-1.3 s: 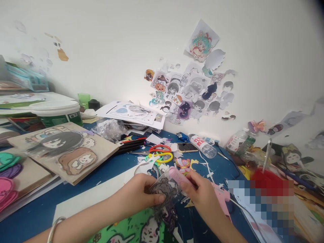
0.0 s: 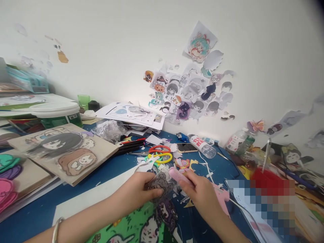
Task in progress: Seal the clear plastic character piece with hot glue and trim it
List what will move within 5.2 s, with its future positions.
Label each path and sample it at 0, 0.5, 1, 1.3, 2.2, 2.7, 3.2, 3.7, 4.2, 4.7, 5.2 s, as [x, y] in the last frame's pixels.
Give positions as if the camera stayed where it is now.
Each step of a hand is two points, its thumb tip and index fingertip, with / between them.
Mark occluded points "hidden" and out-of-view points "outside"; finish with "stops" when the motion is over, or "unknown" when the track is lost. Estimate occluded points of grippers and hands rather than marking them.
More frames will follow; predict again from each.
gray character cutout in clear plastic sleeve: [162, 186] [157, 183] [159, 181] [165, 169] [164, 171] [162, 171] [165, 167] [167, 164] [150, 160] [159, 177] [165, 170]
pink mini heat sealer: [181, 179] [179, 180] [179, 184] [185, 175] [185, 178] [182, 177] [185, 171] [188, 172] [177, 179] [180, 178] [188, 172]
left hand: [161, 191]/[152, 194] [159, 188]/[148, 191] [158, 189]/[150, 188] [158, 172]/[153, 172] [158, 172]/[149, 174] [159, 174]/[148, 177] [157, 165]/[154, 169] [160, 169]/[161, 170] [146, 152]/[146, 156] [157, 178]/[158, 168] [163, 175]/[163, 171]
right hand: [178, 179]/[184, 186] [180, 182]/[182, 181] [177, 186]/[185, 192] [183, 177]/[190, 187] [188, 174]/[187, 186] [179, 178]/[186, 187] [185, 171]/[188, 183] [187, 173]/[188, 183] [177, 184]/[178, 184] [179, 178]/[183, 189] [189, 168]/[191, 183]

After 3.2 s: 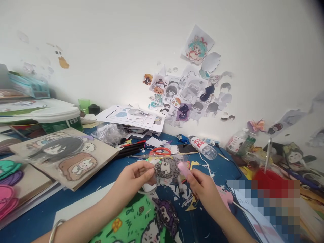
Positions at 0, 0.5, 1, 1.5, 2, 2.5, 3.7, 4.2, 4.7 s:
gray character cutout in clear plastic sleeve: [166, 169] [168, 166] [150, 163] [160, 180] [166, 173] [165, 177] [168, 179] [165, 181] [167, 189]
pink mini heat sealer: [186, 173] [188, 174] [178, 181] [181, 181] [189, 174] [187, 179] [186, 177] [186, 178] [187, 182]
left hand: [158, 168]/[155, 172] [161, 172]/[162, 173] [146, 155]/[146, 159] [158, 181]/[159, 171] [163, 178]/[164, 174] [163, 178]/[164, 178] [159, 178]/[152, 184] [162, 180]/[156, 183] [164, 184]/[156, 188]
right hand: [186, 174]/[189, 185] [188, 175]/[189, 185] [178, 186]/[179, 187] [180, 181]/[184, 192] [189, 171]/[192, 186] [190, 174]/[183, 187] [186, 175]/[188, 189] [187, 175]/[191, 191] [185, 177]/[190, 194]

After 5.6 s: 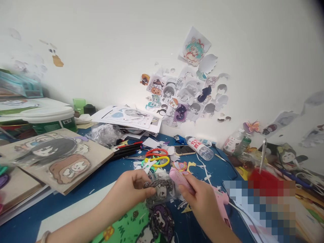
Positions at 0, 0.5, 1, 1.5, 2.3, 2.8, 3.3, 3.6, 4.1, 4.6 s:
gray character cutout in clear plastic sleeve: [160, 190] [152, 175] [157, 178] [160, 192] [159, 194] [152, 195] [148, 198] [149, 201] [149, 195] [149, 192]
pink mini heat sealer: [181, 182] [181, 175] [178, 179] [177, 182] [176, 186] [172, 192] [171, 197] [171, 200] [172, 198] [174, 193]
left hand: [157, 190]/[150, 189] [151, 169]/[146, 173] [156, 177]/[149, 171] [160, 194]/[158, 188] [161, 191]/[159, 189] [164, 199]/[167, 184] [165, 202]/[165, 184] [162, 206]/[165, 186] [161, 206]/[163, 182] [155, 199]/[153, 201]
right hand: [177, 183]/[182, 191] [184, 175]/[181, 183] [181, 176]/[183, 187] [176, 182]/[184, 192] [179, 183]/[184, 196] [174, 193]/[183, 202] [175, 211]/[173, 196] [169, 211]/[171, 203] [168, 205]/[174, 206] [170, 202]/[173, 203]

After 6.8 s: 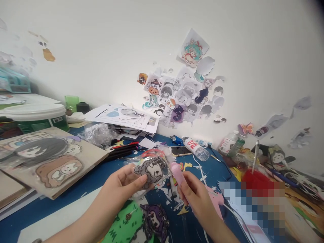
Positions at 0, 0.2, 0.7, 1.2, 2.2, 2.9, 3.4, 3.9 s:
gray character cutout in clear plastic sleeve: [152, 171] [153, 172] [154, 174] [158, 179] [158, 185] [153, 198] [149, 183] [158, 187]
pink mini heat sealer: [179, 178] [180, 179] [188, 179] [185, 174] [179, 186] [169, 193] [172, 190] [163, 205]
left hand: [151, 174]/[151, 168] [153, 177]/[152, 173] [152, 177]/[143, 182] [154, 181]/[144, 185] [158, 187]/[158, 181] [161, 197]/[154, 197] [151, 184]/[150, 162] [155, 207]/[157, 207]
right hand: [181, 180]/[176, 185] [178, 180]/[179, 187] [189, 174]/[180, 179] [184, 177]/[184, 176] [175, 181]/[174, 191] [168, 195]/[166, 200] [171, 197]/[173, 192] [173, 204]/[164, 200]

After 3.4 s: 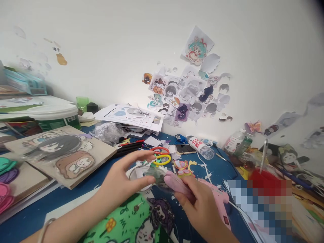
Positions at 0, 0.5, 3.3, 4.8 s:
gray character cutout in clear plastic sleeve: [155, 177] [164, 181] [159, 170] [157, 172]
pink mini heat sealer: [177, 184] [169, 198] [173, 189] [179, 180]
left hand: [158, 178]/[156, 158] [162, 198]/[164, 199] [150, 204]/[162, 189] [157, 165]/[160, 175]
right hand: [176, 191]/[178, 187] [178, 198]/[170, 193] [180, 190]/[182, 184] [178, 179]/[176, 191]

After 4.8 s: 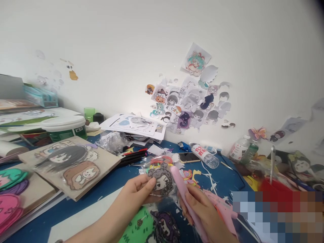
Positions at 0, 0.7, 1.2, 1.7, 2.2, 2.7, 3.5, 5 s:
gray character cutout in clear plastic sleeve: [160, 182] [161, 186] [147, 190] [148, 186] [145, 185] [155, 193] [150, 197] [157, 185]
pink mini heat sealer: [183, 191] [180, 187] [170, 191] [169, 191] [168, 191] [170, 196] [174, 200] [180, 193]
left hand: [161, 175]/[164, 186] [164, 179]/[160, 191] [163, 183]/[155, 174] [166, 180]/[154, 173] [164, 184]/[153, 174] [165, 184]/[164, 182] [154, 174]/[161, 179] [165, 192]/[162, 192]
right hand: [182, 190]/[180, 203] [182, 192]/[179, 198] [174, 203]/[179, 206] [171, 206]/[178, 208] [171, 207]/[172, 205] [175, 201]/[172, 210] [176, 206]/[177, 213] [181, 196]/[184, 205]

